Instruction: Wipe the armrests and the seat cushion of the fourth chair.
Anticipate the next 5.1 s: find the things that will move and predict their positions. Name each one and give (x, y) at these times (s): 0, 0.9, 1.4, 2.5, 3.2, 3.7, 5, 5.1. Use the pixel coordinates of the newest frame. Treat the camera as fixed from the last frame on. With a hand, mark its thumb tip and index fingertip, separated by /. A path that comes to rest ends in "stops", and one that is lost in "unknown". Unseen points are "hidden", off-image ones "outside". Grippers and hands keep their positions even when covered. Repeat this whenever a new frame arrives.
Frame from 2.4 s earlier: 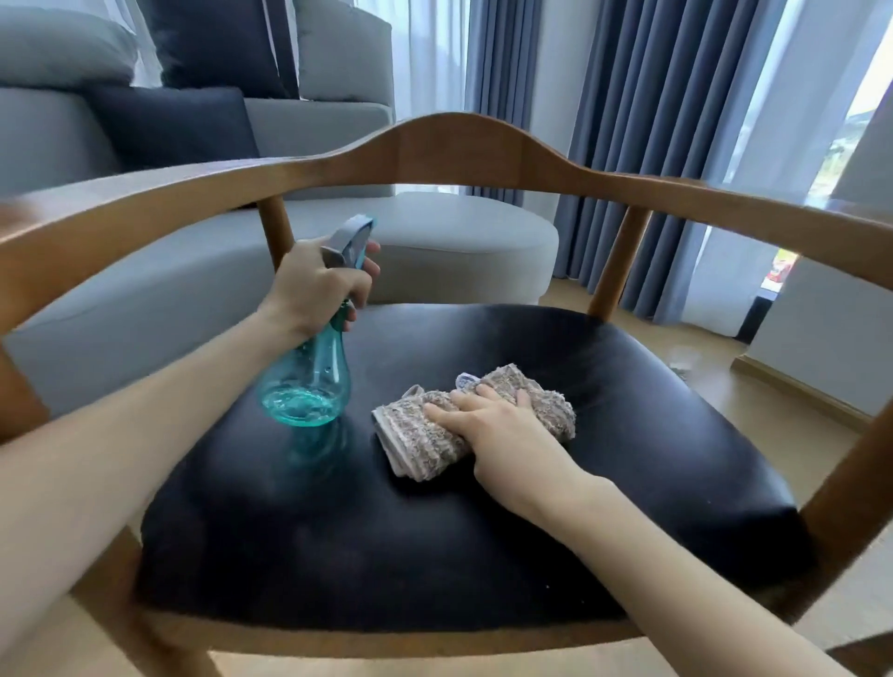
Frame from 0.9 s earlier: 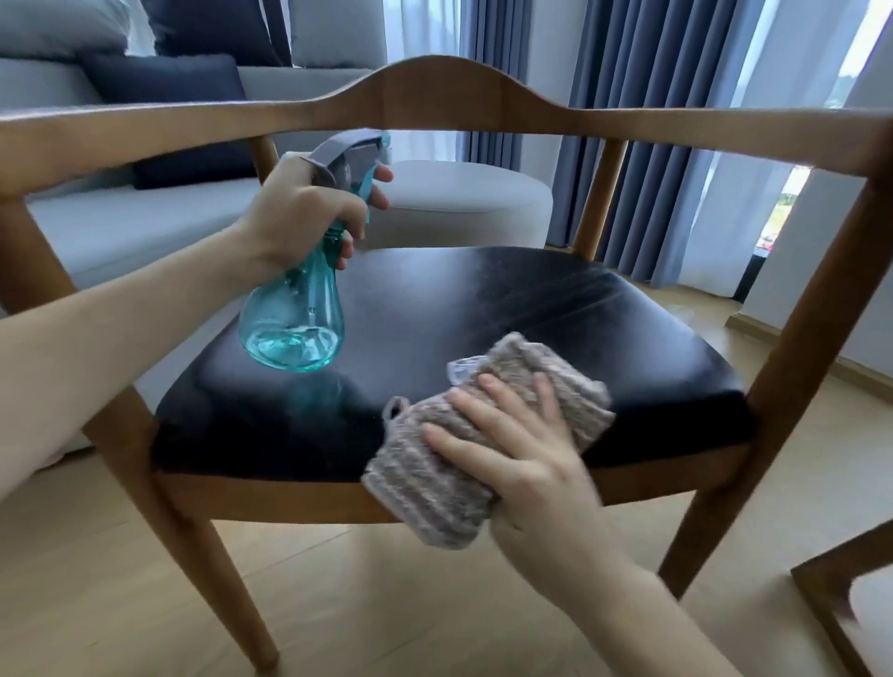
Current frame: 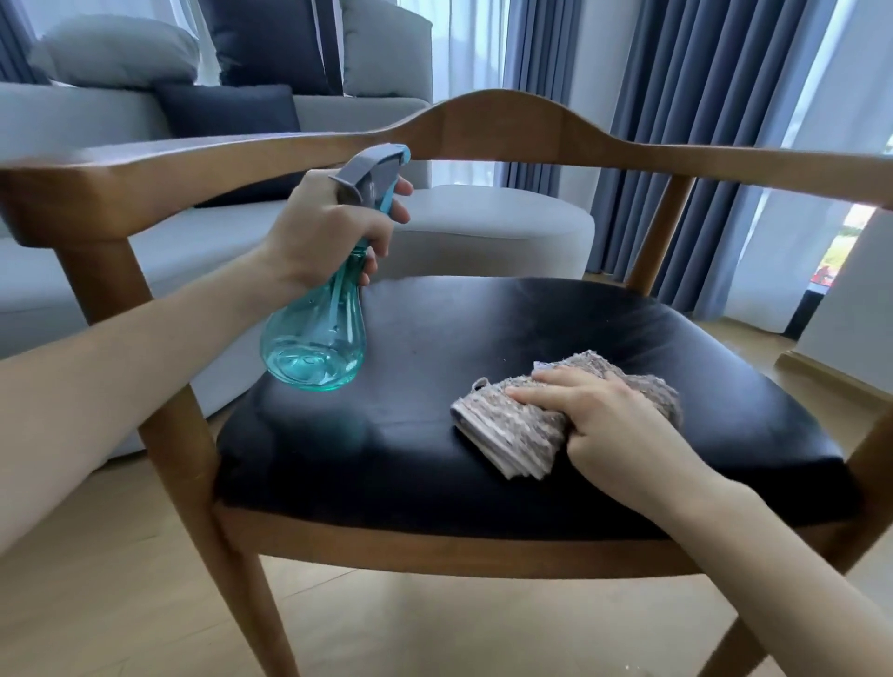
teal spray bottle: (332, 293) (535, 316) (572, 332) (510, 289) (531, 257) (529, 243) (515, 213) (509, 220)
brown striped rag: (561, 412) (716, 405) (766, 516) (653, 365) (646, 379) (669, 286) (727, 321) (721, 348)
left hand: (385, 241)/(413, 205) (596, 266)/(614, 229) (631, 286)/(647, 251) (549, 242)/(568, 212) (562, 232)/(580, 209) (550, 222)/(564, 204) (544, 189)/(561, 171) (538, 196)/(555, 178)
right hand: (575, 416)/(493, 371) (757, 404)/(679, 364) (763, 553)/(763, 461) (656, 363)/(612, 324) (635, 394)/(616, 364) (677, 288)/(663, 244) (718, 312)/(692, 289) (724, 346)/(688, 319)

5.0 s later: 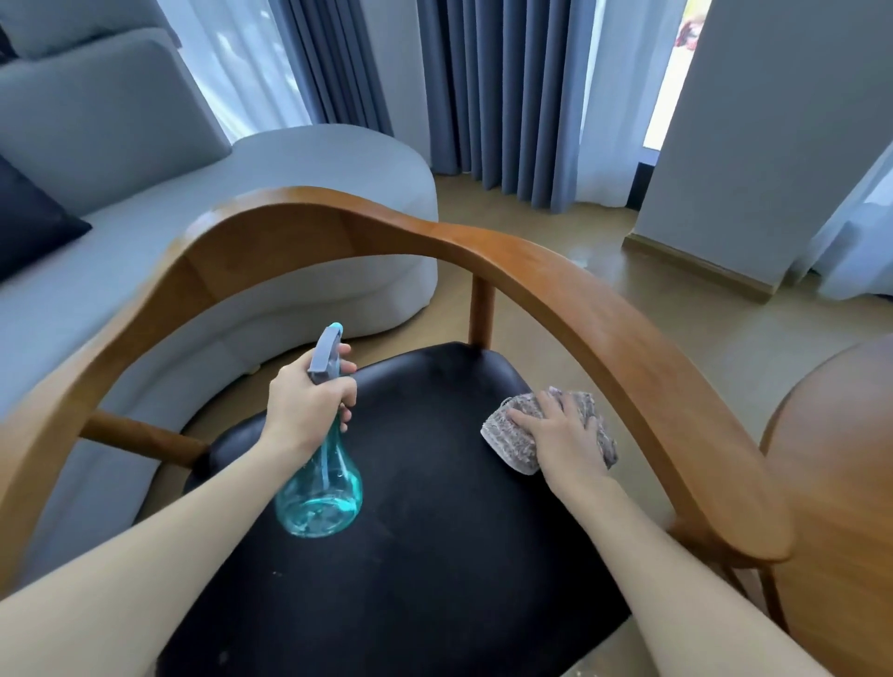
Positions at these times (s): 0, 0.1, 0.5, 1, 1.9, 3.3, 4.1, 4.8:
teal spray bottle: (324, 454) (321, 461) (241, 549) (118, 668) outside outside outside outside
brown striped rag: (547, 431) (547, 452) (501, 585) (396, 497) (406, 651) (264, 665) (319, 468) outside
left hand: (345, 396)/(355, 356) (342, 403)/(353, 365) (270, 474)/(285, 424) (156, 570)/(170, 508) outside/(78, 628) outside outside/(75, 653) outside
right hand: (539, 426)/(517, 392) (548, 452)/(520, 418) outside/(461, 633) (411, 510)/(376, 457) outside outside (341, 473)/(310, 455) outside

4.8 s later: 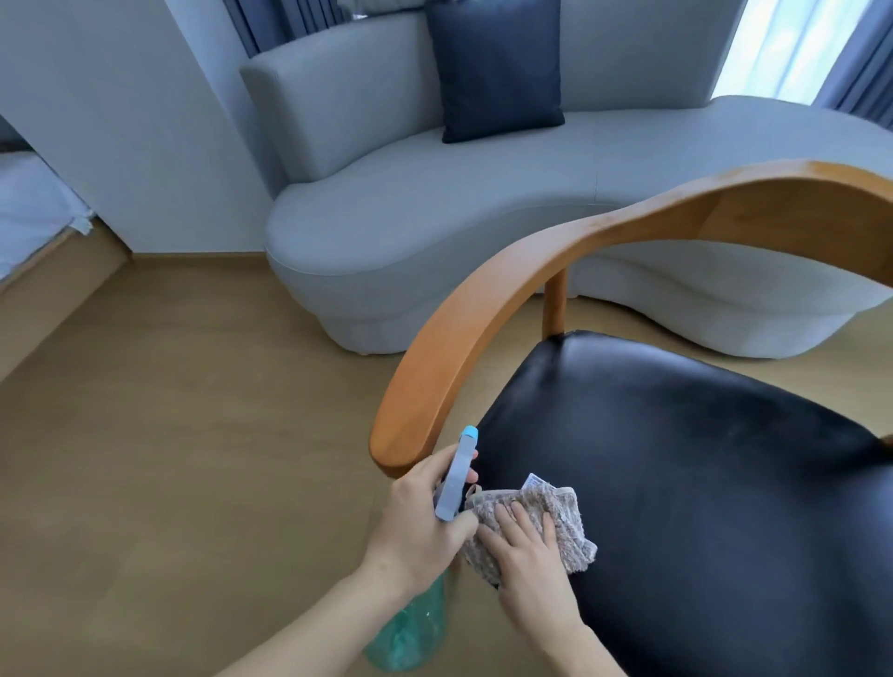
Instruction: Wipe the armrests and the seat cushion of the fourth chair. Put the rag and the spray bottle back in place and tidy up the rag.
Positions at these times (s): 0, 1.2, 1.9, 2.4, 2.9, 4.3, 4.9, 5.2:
teal spray bottle: (426, 586) (570, 488) (506, 480) outside outside hidden hidden hidden
brown striped rag: (527, 530) (862, 458) (662, 481) outside outside hidden hidden hidden
left hand: (462, 522)/(483, 468) (594, 438)/(616, 394) (542, 431)/(550, 382) (582, 632)/(614, 557) outside/(669, 616) unknown
right hand: (511, 596)/(479, 551) outside/(880, 429) (667, 501)/(627, 445) outside/(689, 627) outside unknown

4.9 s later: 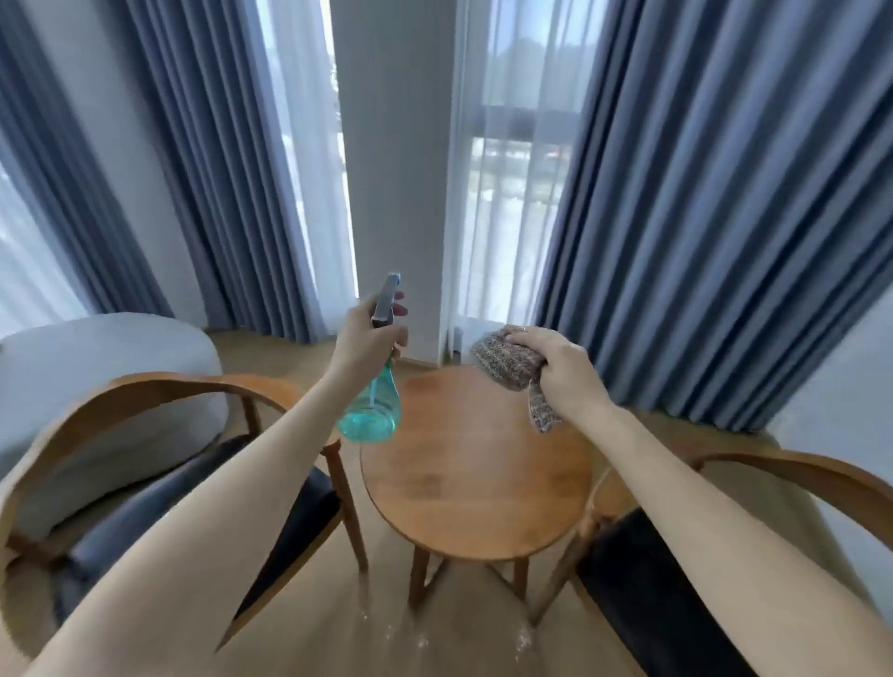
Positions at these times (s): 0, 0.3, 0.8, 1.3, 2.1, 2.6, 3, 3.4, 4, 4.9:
teal spray bottle: (377, 380) (558, 427) outside hidden hidden hidden hidden hidden hidden hidden
brown striped rag: (513, 366) (750, 438) outside hidden hidden hidden hidden hidden hidden hidden
left hand: (395, 339)/(405, 304) (584, 388)/(600, 352) outside unknown
right hand: (550, 368)/(510, 340) (812, 451)/(746, 398) unknown

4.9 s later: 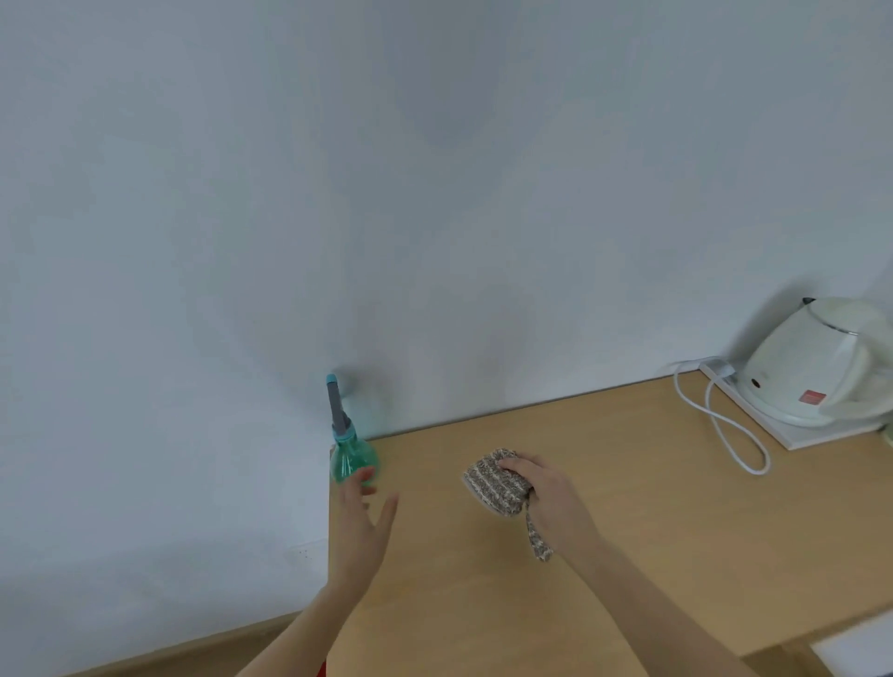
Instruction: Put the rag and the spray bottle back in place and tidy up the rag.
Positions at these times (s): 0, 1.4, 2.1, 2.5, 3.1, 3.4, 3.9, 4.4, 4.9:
brown striped rag: (502, 489) (629, 566) (609, 455) (618, 556) (622, 558) (616, 559) (621, 559) (629, 561) (612, 523)
left hand: (392, 494)/(375, 471) (585, 568)/(575, 556) (559, 488)/(578, 476) (595, 643)/(599, 630) (557, 531)/(532, 505) (563, 526)/(540, 498) (560, 523)/(567, 517) (544, 520)/(562, 511) (505, 462)/(519, 459)
right hand: (533, 490)/(497, 465) (648, 533)/(631, 508) (666, 461)/(655, 449) (721, 665)/(701, 624) (669, 517)/(648, 487) (634, 491)/(615, 460) (632, 503)/(622, 485) (655, 544)/(603, 520) (627, 476)/(601, 457)

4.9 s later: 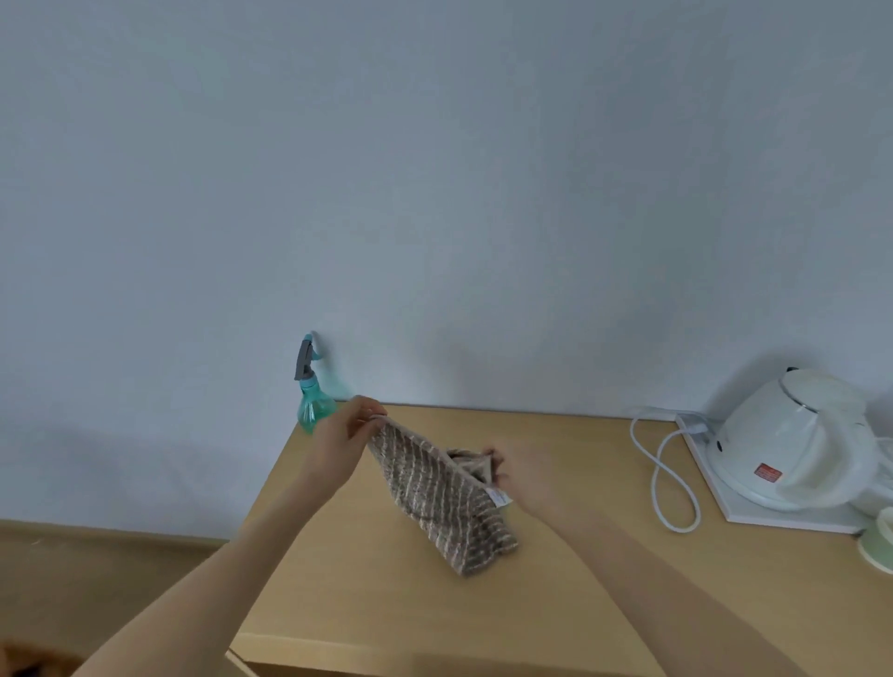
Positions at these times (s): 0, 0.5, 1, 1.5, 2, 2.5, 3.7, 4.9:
brown striped rag: (449, 497) (459, 370) (476, 372) (460, 379) (478, 368) (481, 357) (471, 522) (488, 488)
left hand: (377, 422)/(382, 419) (378, 294)/(382, 292) (382, 264)/(386, 261) (356, 269)/(359, 264) (339, 245)/(343, 245) (357, 265)/(357, 262) (346, 549)/(349, 546) (394, 441)/(395, 440)
right hand: (491, 470)/(481, 451) (550, 354)/(559, 348) (592, 360)/(590, 360) (594, 372)/(592, 365) (630, 287)/(627, 288) (621, 289)/(619, 283) (626, 590)/(618, 583) (581, 445)/(581, 445)

